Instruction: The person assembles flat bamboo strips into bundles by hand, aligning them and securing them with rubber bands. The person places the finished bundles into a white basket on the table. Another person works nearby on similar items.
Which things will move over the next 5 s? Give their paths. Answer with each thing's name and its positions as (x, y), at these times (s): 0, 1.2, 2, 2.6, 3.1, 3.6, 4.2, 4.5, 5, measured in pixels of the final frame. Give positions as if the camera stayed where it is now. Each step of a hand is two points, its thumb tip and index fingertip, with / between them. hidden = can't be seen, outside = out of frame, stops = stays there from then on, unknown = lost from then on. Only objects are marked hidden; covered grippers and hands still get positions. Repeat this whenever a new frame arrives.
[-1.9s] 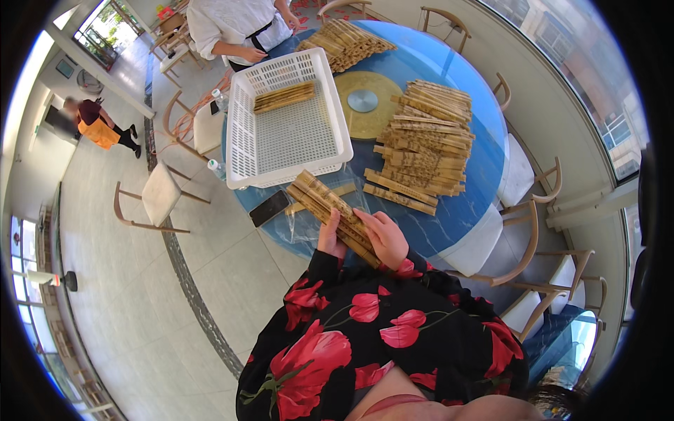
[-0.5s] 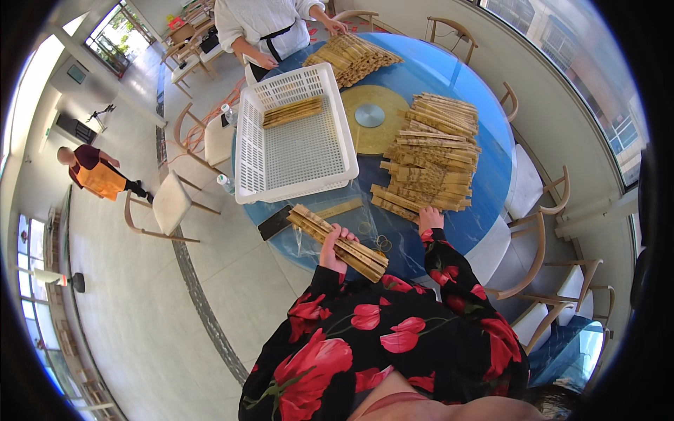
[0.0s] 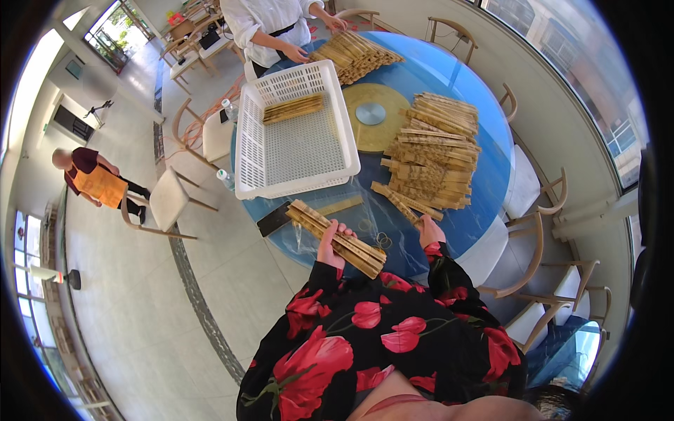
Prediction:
bundle of bamboo strips: (337, 238) (337, 233) (333, 243) (332, 242) (337, 240) (325, 243) (320, 241) (319, 247) (332, 242)
flat bamboo strip: (409, 202) (409, 202) (402, 199) (403, 201) (335, 219) hidden hidden hidden hidden
left hand: (334, 224)/(335, 225) (334, 226)/(343, 223) (328, 229)/(328, 230) (327, 229)/(328, 230) (331, 228)/(340, 226) (329, 232)/(331, 227) (330, 235)/(331, 235) (315, 237)/(316, 232) (332, 232)/(329, 230)
right hand: (419, 226)/(421, 216) (363, 252)/(356, 233) (414, 216)/(417, 206) (420, 216)/(422, 210) (366, 244)/(359, 224) (356, 254)/(343, 235) (349, 281)/(349, 256) (356, 278)/(352, 255) (351, 267)/(347, 237)

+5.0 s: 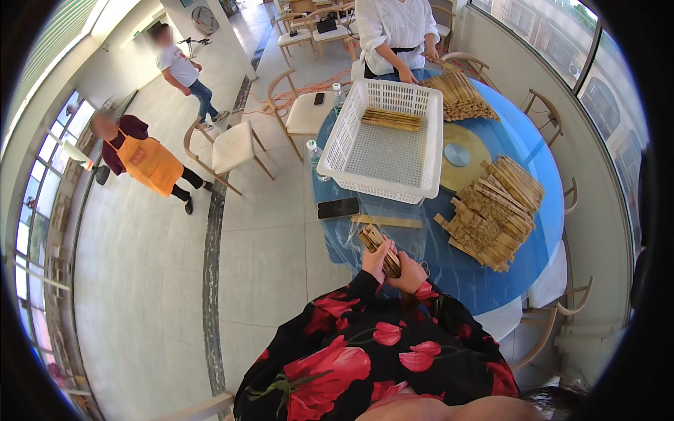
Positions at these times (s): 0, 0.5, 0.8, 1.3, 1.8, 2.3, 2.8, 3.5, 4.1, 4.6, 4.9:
bundle of bamboo strips: (380, 250) (450, 258) (453, 278) (444, 278) (431, 268) (423, 276) (435, 276) (442, 275) (418, 272) (444, 249) (425, 248)
rubber band: hidden (412, 249) (412, 249) (415, 260) (387, 227) (408, 226) (408, 260) (420, 265) (396, 256) (400, 238) (407, 229)
left hand: (386, 241)/(383, 238) (385, 250)/(384, 244) (396, 264)/(400, 257) (415, 264)/(413, 260) (384, 226)/(391, 219) (409, 212)/(426, 222) (407, 252)/(409, 252) (419, 262)/(418, 267) (396, 262)/(416, 248) (384, 238)/(410, 222) (397, 238)/(409, 220)
right hand: (386, 281)/(395, 253) (440, 268)/(449, 260) (441, 284)/(450, 282) (432, 288)/(438, 282) (421, 279)/(426, 272) (412, 289)/(418, 279) (423, 281)/(421, 273) (438, 282)/(431, 283) (419, 295)/(416, 284) (434, 248)/(435, 241) (421, 269)/(430, 251)

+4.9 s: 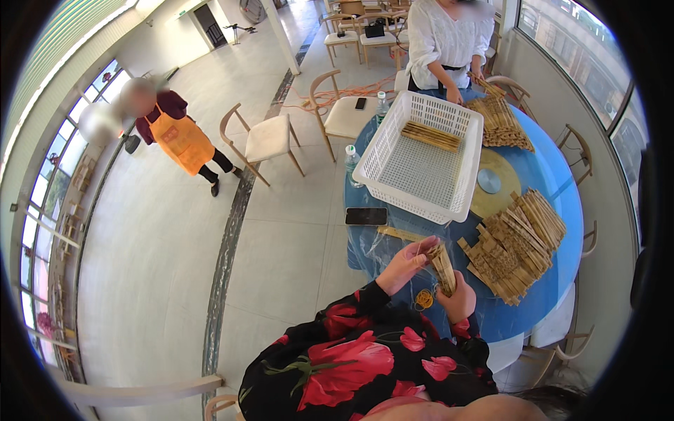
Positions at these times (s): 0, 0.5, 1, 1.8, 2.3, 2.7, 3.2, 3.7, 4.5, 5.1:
bundle of bamboo strips: (444, 269) (447, 314) (423, 272) (423, 241) (415, 249) (426, 261) (421, 181) (393, 191) (405, 202) (409, 195)
rubber band: (431, 248) (424, 244) (418, 240) hidden hidden hidden hidden hidden hidden hidden
left hand: (421, 256)/(433, 239) (427, 296)/(432, 286) (426, 232)/(424, 218) (427, 248)/(433, 234) (425, 252)/(427, 248) (417, 275)/(440, 263) (408, 192)/(418, 177) (386, 195)/(398, 188) (400, 205)/(408, 195) (420, 276)/(418, 273)
right hand: (436, 289)/(449, 272) (422, 313)/(429, 297) (411, 296)/(417, 275) (414, 295)/(428, 279) (407, 298)/(421, 282) (431, 301)/(445, 288) (468, 314)/(491, 295) (453, 363)/(474, 351) (450, 357)/(467, 344) (473, 307)/(479, 299)

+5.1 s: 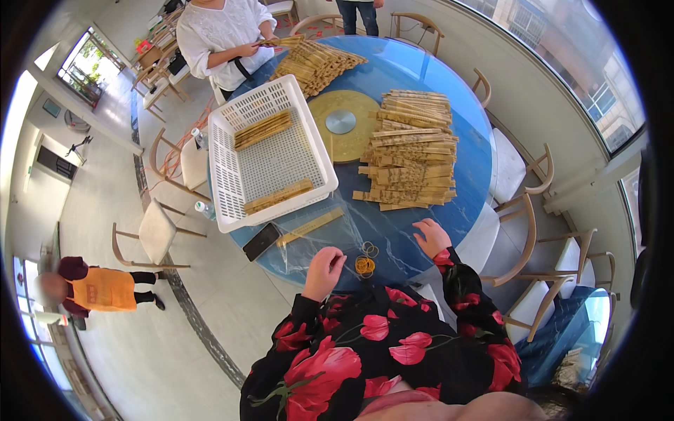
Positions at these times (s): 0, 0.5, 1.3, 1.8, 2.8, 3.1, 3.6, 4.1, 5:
thin bundle of bamboo strips: hidden hidden (402, 170) (388, 220) (346, 254) (349, 250) (355, 242) (373, 229) (374, 211)
flat bamboo strip: hidden hidden hidden hidden hidden hidden (404, 180) (389, 189) hidden
left hand: (341, 256)/(337, 256) (382, 272)/(380, 267) (383, 250)/(385, 247) (376, 212)/(386, 206) (335, 244)/(341, 242) (339, 241)/(344, 239) (343, 233)/(348, 231) (361, 217)/(369, 216) (368, 213)/(379, 207)
right hand: (416, 236)/(416, 226) (416, 183)/(414, 171) (419, 182)/(421, 179) (404, 237)/(397, 231) (420, 184)/(417, 178) (421, 183)/(419, 178) (425, 184)/(425, 180) (405, 216)/(405, 203) (393, 233)/(389, 216)

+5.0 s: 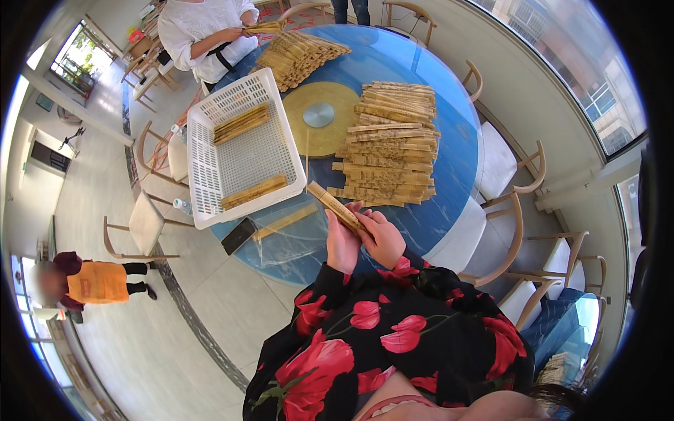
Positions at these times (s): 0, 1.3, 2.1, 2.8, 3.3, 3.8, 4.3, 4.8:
thin bundle of bamboo strips: (341, 210) (332, 249) (333, 245) (333, 220) (322, 222) (329, 238) (326, 245) (320, 250)
left hand: (336, 212)/(348, 205) (317, 241)/(323, 237) (319, 236)/(325, 233) (327, 223)/(335, 215) (323, 221)/(333, 216) (313, 225)/(321, 223) (311, 234)/(321, 232) (306, 239)/(313, 239)
right hand: (360, 233)/(356, 215) (382, 195)/(382, 192) (390, 200)/(393, 194) (356, 241)/(347, 213) (347, 242)/(339, 219) (355, 262)/(354, 249) (352, 265)/(352, 269) (381, 230)/(383, 222)

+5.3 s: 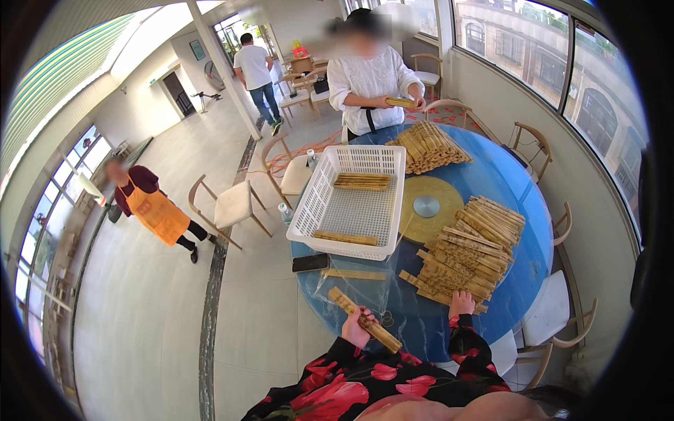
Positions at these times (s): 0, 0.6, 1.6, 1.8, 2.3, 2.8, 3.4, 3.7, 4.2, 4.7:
thin bundle of bamboo strips: (364, 320) (367, 319) (369, 312) (370, 308) (372, 299) (373, 306) (374, 311) (375, 318) (375, 321) (376, 306)
flat bamboo strip: (432, 290) (431, 293) (378, 296) hidden hidden hidden hidden hidden hidden hidden
left hand: (356, 307)/(362, 309) (359, 307)/(364, 309) (361, 298)/(371, 299) (361, 296)/(374, 296) (356, 291)/(375, 288) (363, 294)/(374, 293) (360, 287)/(364, 282) (342, 278)/(352, 285) (336, 280)/(346, 294) (370, 302)/(380, 304)
right hand: (449, 305)/(454, 295) (446, 314)/(449, 309) (404, 324)/(399, 320) (397, 329)/(393, 324) (403, 328)/(398, 323) (400, 335)/(395, 330) (388, 343)/(393, 322) (387, 348)/(389, 334) (385, 346)/(387, 333) (386, 331)/(389, 319)

